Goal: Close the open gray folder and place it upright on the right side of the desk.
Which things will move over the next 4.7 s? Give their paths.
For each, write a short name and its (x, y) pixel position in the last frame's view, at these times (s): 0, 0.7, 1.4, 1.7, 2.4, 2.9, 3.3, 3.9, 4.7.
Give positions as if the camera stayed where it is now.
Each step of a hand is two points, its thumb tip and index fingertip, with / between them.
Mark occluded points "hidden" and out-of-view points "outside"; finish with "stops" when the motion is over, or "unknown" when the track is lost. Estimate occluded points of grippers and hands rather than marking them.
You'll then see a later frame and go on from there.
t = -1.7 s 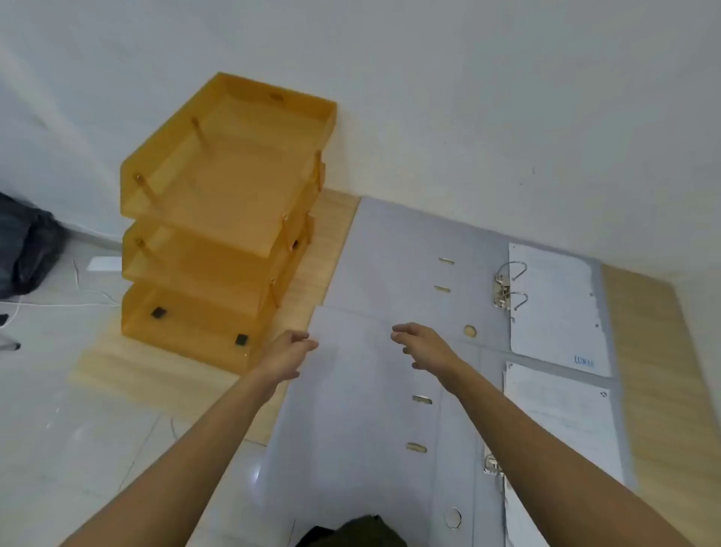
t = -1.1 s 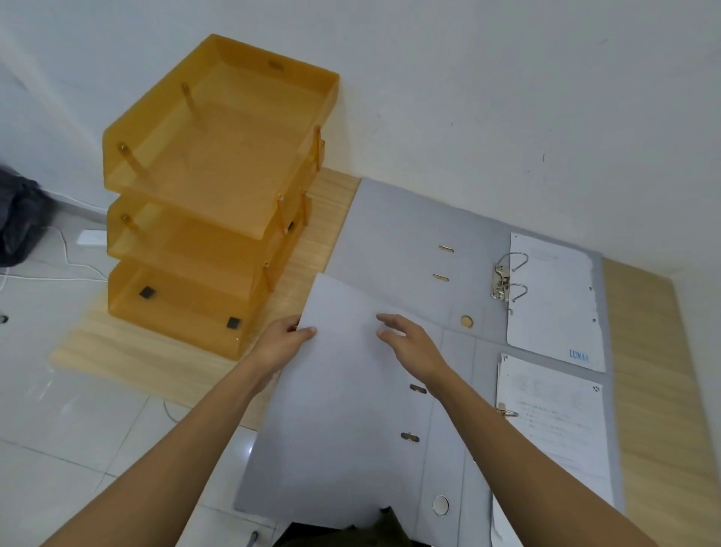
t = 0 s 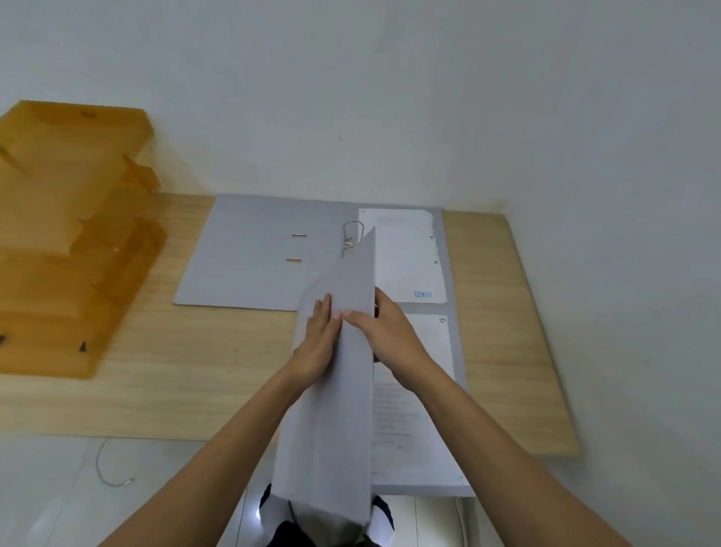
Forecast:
gray lever arch folder: (355, 400) (395, 393) (391, 397) (404, 399) (489, 298) (532, 270) (544, 243) (550, 206) (545, 215)
left hand: (341, 308)/(327, 291) (359, 377)/(324, 356) (356, 377)/(343, 380) (357, 338)/(377, 365) (503, 333)/(497, 273) (518, 321)/(513, 265) (550, 293)/(536, 227) (566, 252)/(547, 197) (535, 254)/(538, 220)
right hand: (346, 308)/(348, 287) (454, 370)/(465, 354) (414, 392)/(425, 371) (432, 363)/(442, 354) (492, 285)/(531, 249) (546, 312)/(563, 282) (573, 284)/(581, 272) (575, 257)/(582, 242) (565, 268)/(572, 248)

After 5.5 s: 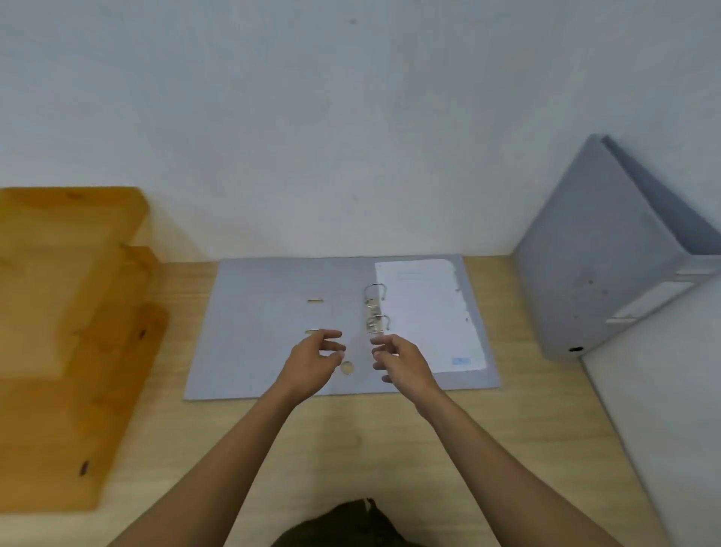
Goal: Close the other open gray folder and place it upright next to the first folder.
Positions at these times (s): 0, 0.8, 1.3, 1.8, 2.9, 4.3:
gray lever arch folder: (347, 321) (362, 325) (345, 318) (367, 324) (403, 340) (472, 282)
left hand: (339, 351)/(341, 334) (216, 379)/(197, 369) (198, 328)/(206, 317) (301, 290)/(328, 281) (390, 380)/(347, 343) (528, 363)/(505, 304)
right hand: (380, 352)/(370, 343) (289, 381)/(288, 365) (263, 336)/(260, 326) (305, 275)/(302, 266) (463, 387)/(468, 353) (523, 308)/(526, 270)

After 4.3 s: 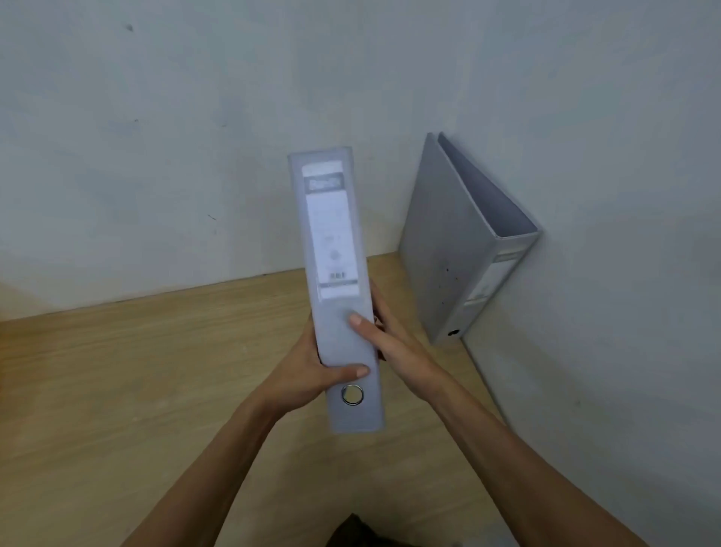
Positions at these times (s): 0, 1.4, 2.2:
gray lever arch folder: (338, 288) (427, 258) (425, 248)
left hand: (365, 367)/(348, 310) (430, 331)/(396, 265) (433, 320)/(396, 265)
right hand: (345, 315)/(356, 274) (450, 316)/(450, 313) (450, 303)/(454, 309)

